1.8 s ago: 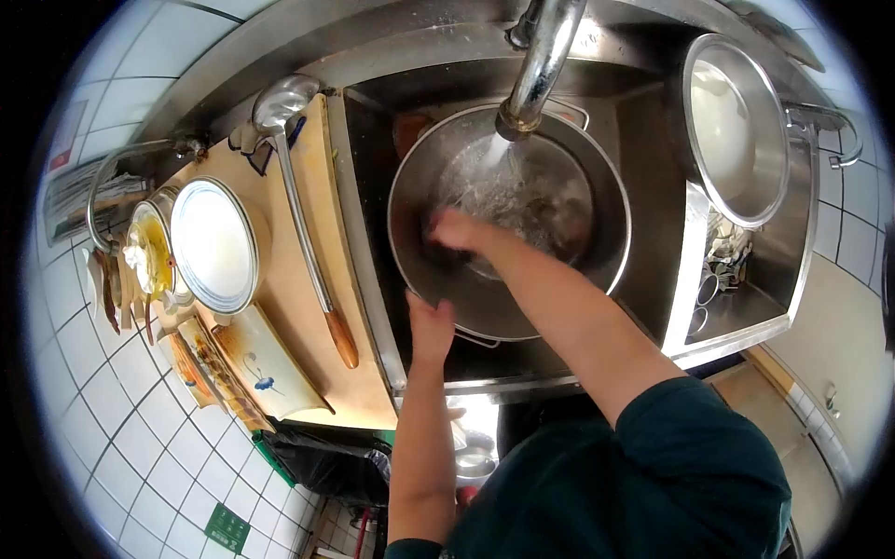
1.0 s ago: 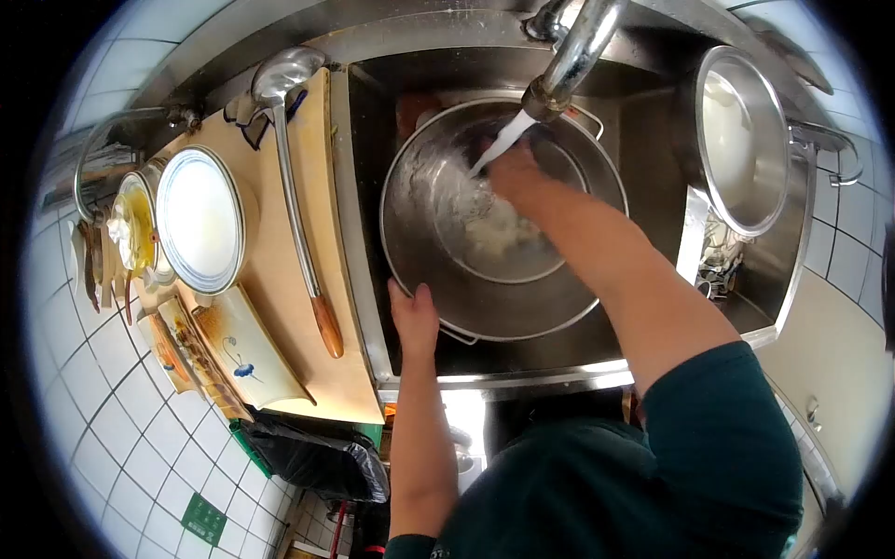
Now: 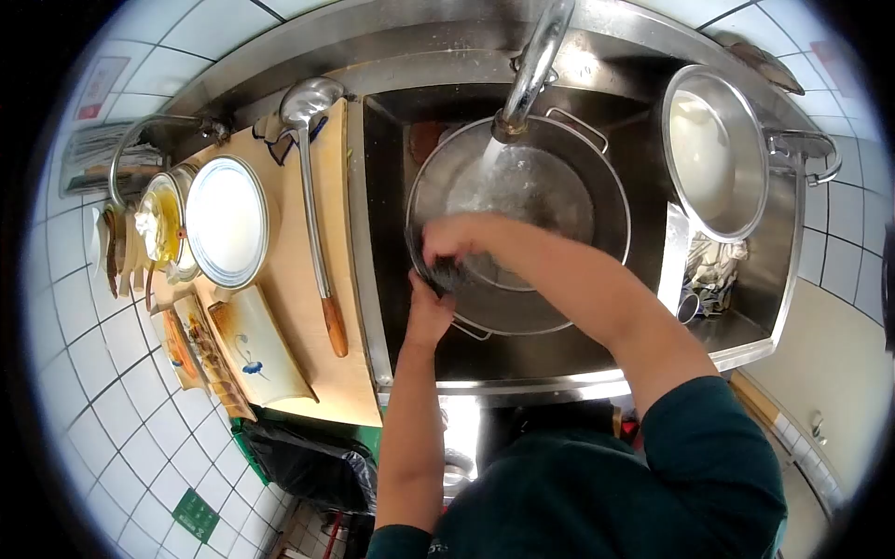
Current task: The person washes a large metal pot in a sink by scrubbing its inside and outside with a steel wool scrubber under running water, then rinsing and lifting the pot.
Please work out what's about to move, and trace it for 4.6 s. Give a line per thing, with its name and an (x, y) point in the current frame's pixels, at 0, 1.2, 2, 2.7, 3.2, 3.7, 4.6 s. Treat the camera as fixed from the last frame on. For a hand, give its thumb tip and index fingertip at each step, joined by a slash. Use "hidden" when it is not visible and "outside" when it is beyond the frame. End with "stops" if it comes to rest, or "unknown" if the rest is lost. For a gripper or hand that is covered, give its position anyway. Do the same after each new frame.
steel wool scrubber: (443, 268) (510, 173) (436, 181) (479, 137) (483, 148) (505, 148) (553, 151)
left hand: (447, 290)/(424, 262) (425, 274)/(423, 271) (432, 277)/(408, 266) (462, 308)/(445, 304) (465, 310)/(428, 295) (454, 309)/(414, 283) (441, 308)/(416, 284)
right hand: (425, 251)/(425, 248) (519, 192)/(522, 182) (432, 165)/(440, 169) (485, 126)/(480, 138) (486, 127)/(487, 140) (510, 120)/(502, 137) (578, 142)/(547, 146)

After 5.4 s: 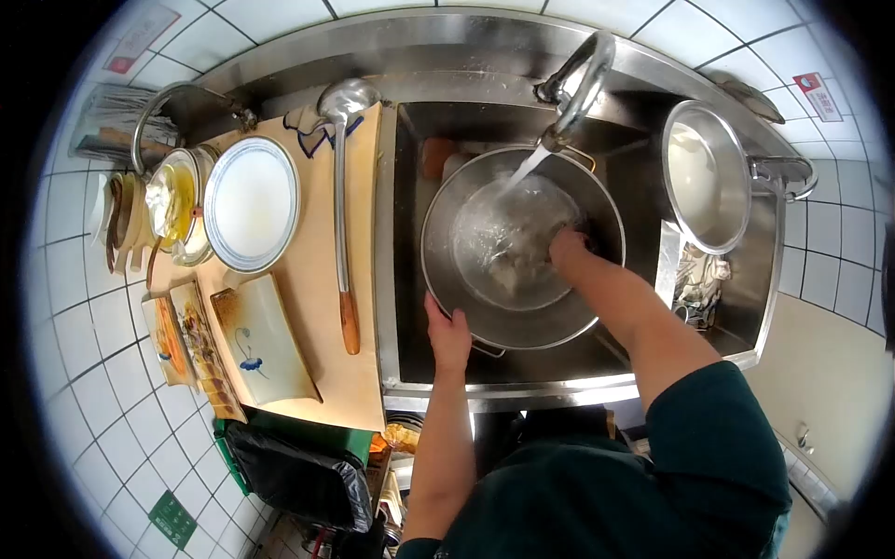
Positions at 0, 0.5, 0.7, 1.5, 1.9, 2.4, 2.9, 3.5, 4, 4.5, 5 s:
large metal pot: (523, 247) (516, 248) (520, 248) (519, 268) (556, 244) (554, 246) (539, 264) (525, 252) (495, 237) (498, 239) (502, 246)
steel wool scrubber: (564, 235) (496, 189) (506, 196) (589, 267) (600, 306) (590, 335) (609, 371) (567, 267) (433, 177) (547, 150) (546, 95)
left hand: (456, 311)/(433, 287) (451, 310)/(429, 292) (451, 307)/(429, 291) (547, 338)/(559, 286) (539, 338)/(568, 302) (468, 340)/(472, 317) (458, 368)/(457, 323) (447, 342)/(445, 290) (440, 326)/(435, 294) (437, 321)/(439, 294) (437, 337)/(438, 310)
right hand: (561, 263)/(563, 258) (500, 210)/(501, 202) (542, 261)/(546, 255) (591, 225)/(578, 219) (615, 274)/(613, 272) (604, 307)/(604, 312) (593, 363)/(589, 352) (584, 282)/(571, 232) (446, 187)/(442, 170) (540, 162)/(539, 153) (545, 100)/(556, 96)

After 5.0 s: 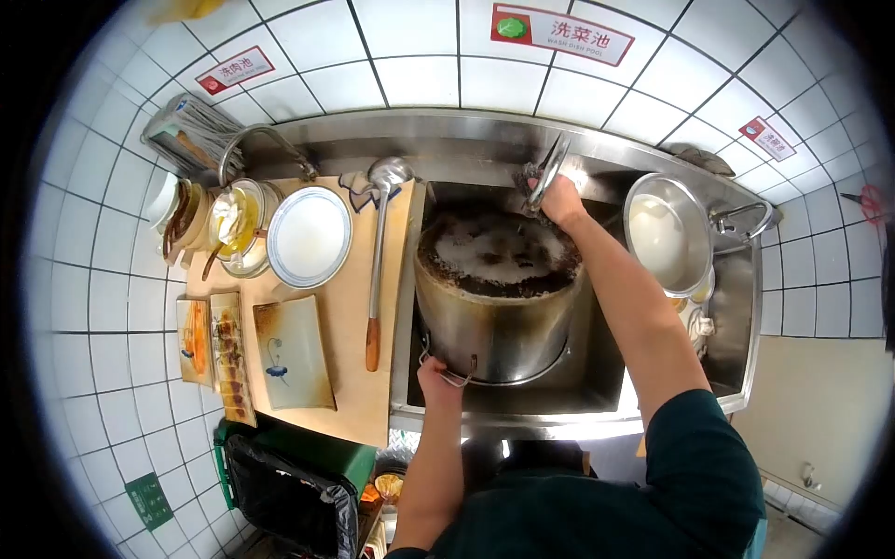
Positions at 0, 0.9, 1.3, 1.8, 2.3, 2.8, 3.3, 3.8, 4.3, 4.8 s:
large metal pot: (498, 293) (501, 414) (496, 425) (540, 438) (578, 447) (583, 455) (553, 453) (526, 442) (547, 428) (577, 435)
left hand: (442, 361)/(445, 341) (426, 465)/(429, 451) (424, 486)/(419, 457) (465, 525)/(448, 474) (504, 538)/(482, 487) (522, 532)/(496, 492) (505, 522)/(493, 497) (455, 489)/(449, 468) (437, 513)/(437, 479) (447, 523)/(449, 478)
right hand: (531, 183)/(541, 179) (640, 405)/(645, 388) (628, 404)/(649, 370) (641, 433)/(661, 391) (669, 436)/(684, 396) (654, 437)/(628, 426) (637, 435)/(613, 428) (636, 428)/(618, 415) (648, 426)/(619, 411) (673, 438)/(643, 417)

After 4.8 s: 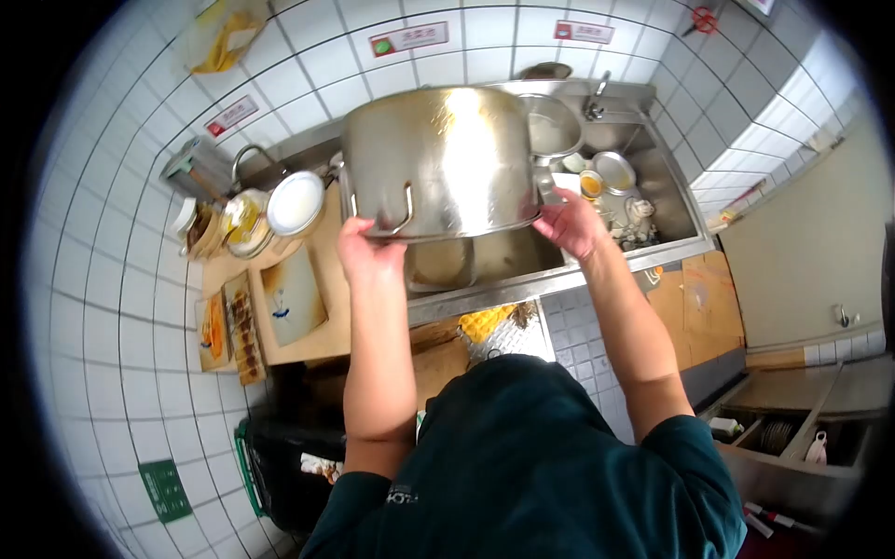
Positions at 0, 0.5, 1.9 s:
large metal pot: (442, 164) (544, 199) (574, 230)
left hand: (369, 218)/(370, 198) (524, 211)/(514, 188) (359, 249)/(349, 246)
right hand: (555, 187)/(541, 204) (619, 240)/(608, 233) (611, 295)/(601, 298)

